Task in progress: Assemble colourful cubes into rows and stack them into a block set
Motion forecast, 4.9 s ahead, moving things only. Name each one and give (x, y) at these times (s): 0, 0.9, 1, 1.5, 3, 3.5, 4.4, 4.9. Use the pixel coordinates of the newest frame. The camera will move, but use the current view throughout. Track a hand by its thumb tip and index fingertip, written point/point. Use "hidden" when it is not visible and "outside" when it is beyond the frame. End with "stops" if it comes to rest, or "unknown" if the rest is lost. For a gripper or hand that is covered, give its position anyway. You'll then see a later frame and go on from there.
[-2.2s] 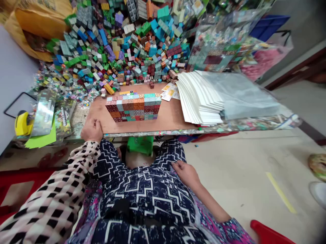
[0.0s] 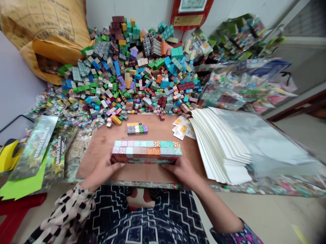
large multicoloured cube wall: (147, 152) (140, 152) stops
yellow cube strip: (116, 120) (116, 120) (116, 120) (118, 120) (126, 131) stops
small brown cube: (162, 117) (162, 117) (162, 117) (162, 117) (162, 117) (159, 117) (141, 120) hidden
right hand: (163, 163)/(163, 150) (172, 167)/(163, 155) (177, 162)/(168, 150) (152, 131)/(148, 118) (139, 138)/(139, 128) (160, 120)/(158, 118) (142, 122)/(139, 122) (136, 116)/(135, 114)

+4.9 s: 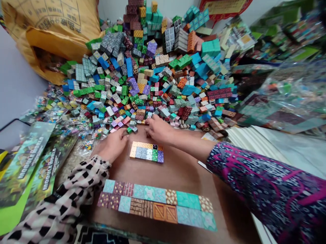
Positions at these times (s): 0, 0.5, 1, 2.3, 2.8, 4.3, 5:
yellow cube strip: (133, 150) (133, 151) (132, 156) stops
maroon, teal and pink cube row: (141, 128) (148, 133) (148, 133) (151, 135) (150, 134) (151, 134) (154, 134)
left hand: (126, 136)/(128, 130) (137, 148)/(137, 146) (136, 137)/(137, 136) (147, 140)/(151, 133) (150, 138)/(150, 131) (149, 138)/(152, 133) (149, 138)/(153, 133)
right hand: (147, 130)/(146, 126) (156, 163)/(148, 144) (162, 113)/(165, 107) (155, 143)/(152, 131) (160, 134)/(158, 123) (161, 136)/(161, 133) (154, 129)/(148, 129)

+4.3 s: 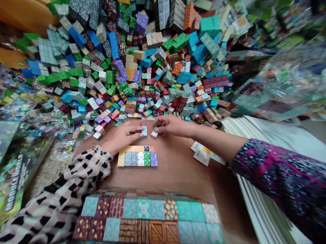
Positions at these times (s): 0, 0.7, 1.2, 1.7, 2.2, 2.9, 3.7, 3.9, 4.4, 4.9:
right hand: (154, 131)/(154, 127) (146, 123)/(140, 123) (154, 124)/(155, 122) (156, 136)/(156, 134) (161, 120)/(162, 114) (158, 119)/(162, 119) (160, 129)/(153, 124) (159, 130)/(154, 124) (164, 132)/(156, 124) (161, 128)/(152, 124)

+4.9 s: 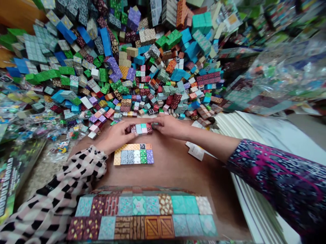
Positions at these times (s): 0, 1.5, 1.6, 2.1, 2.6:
grey and teal cube pair: hidden (168, 125) (167, 125) (154, 127) (154, 129)
right hand: (156, 125)/(147, 122) (169, 124)/(164, 120) (168, 127)/(163, 118) (155, 135)/(149, 125) (154, 136)/(150, 115)

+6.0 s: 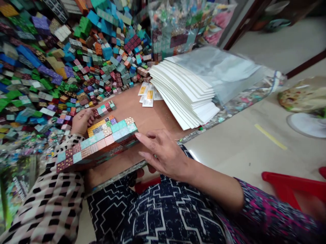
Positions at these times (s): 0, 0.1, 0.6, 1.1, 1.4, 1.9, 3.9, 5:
maroon, teal and pink cube row: (103, 109) (103, 109) (103, 110) (84, 106) (61, 132) (68, 155) (76, 151) (75, 153)
red and maroon cube pair: (108, 106) (108, 106) (109, 108) (92, 102) (77, 124) (83, 146) stops
grey and teal cube pair: (112, 104) (113, 104) (113, 106) hidden hidden hidden (97, 140) (96, 144)
left hand: (92, 108)/(95, 110) (94, 110)/(96, 110) (100, 119)/(98, 109) (78, 118)/(75, 106) (46, 148)/(44, 130) (57, 173)/(55, 150) (50, 173)/(52, 149) (67, 167)/(47, 151)
right hand: (142, 151)/(136, 134) (142, 137)/(133, 117) (114, 112)/(107, 106) (93, 111)/(91, 103) (73, 137)/(76, 126) (78, 159)/(85, 146) (112, 129)/(117, 110) (88, 158)/(80, 142)

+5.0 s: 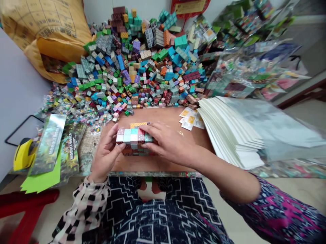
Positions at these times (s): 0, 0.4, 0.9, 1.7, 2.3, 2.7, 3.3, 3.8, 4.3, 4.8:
grey-green cube cluster: hidden hidden hidden (164, 85) (163, 85) (147, 112) (144, 113) (147, 114) stops
left hand: (124, 143)/(117, 125) (126, 145)/(117, 123) (126, 143)/(119, 124) (120, 110)/(124, 110) (138, 116)/(138, 114) (138, 115)/(140, 115) (142, 117)/(143, 115) (143, 117)/(141, 116) (144, 117)/(145, 114) (143, 117)/(146, 113)
right hand: (143, 144)/(139, 130) (144, 144)/(140, 133) (145, 146)/(139, 133) (164, 92)/(162, 83) (162, 91)/(160, 82) (149, 116)/(145, 110) (147, 116)/(145, 112) (153, 117)/(151, 112) (150, 118)/(143, 112) (150, 119)/(147, 114)

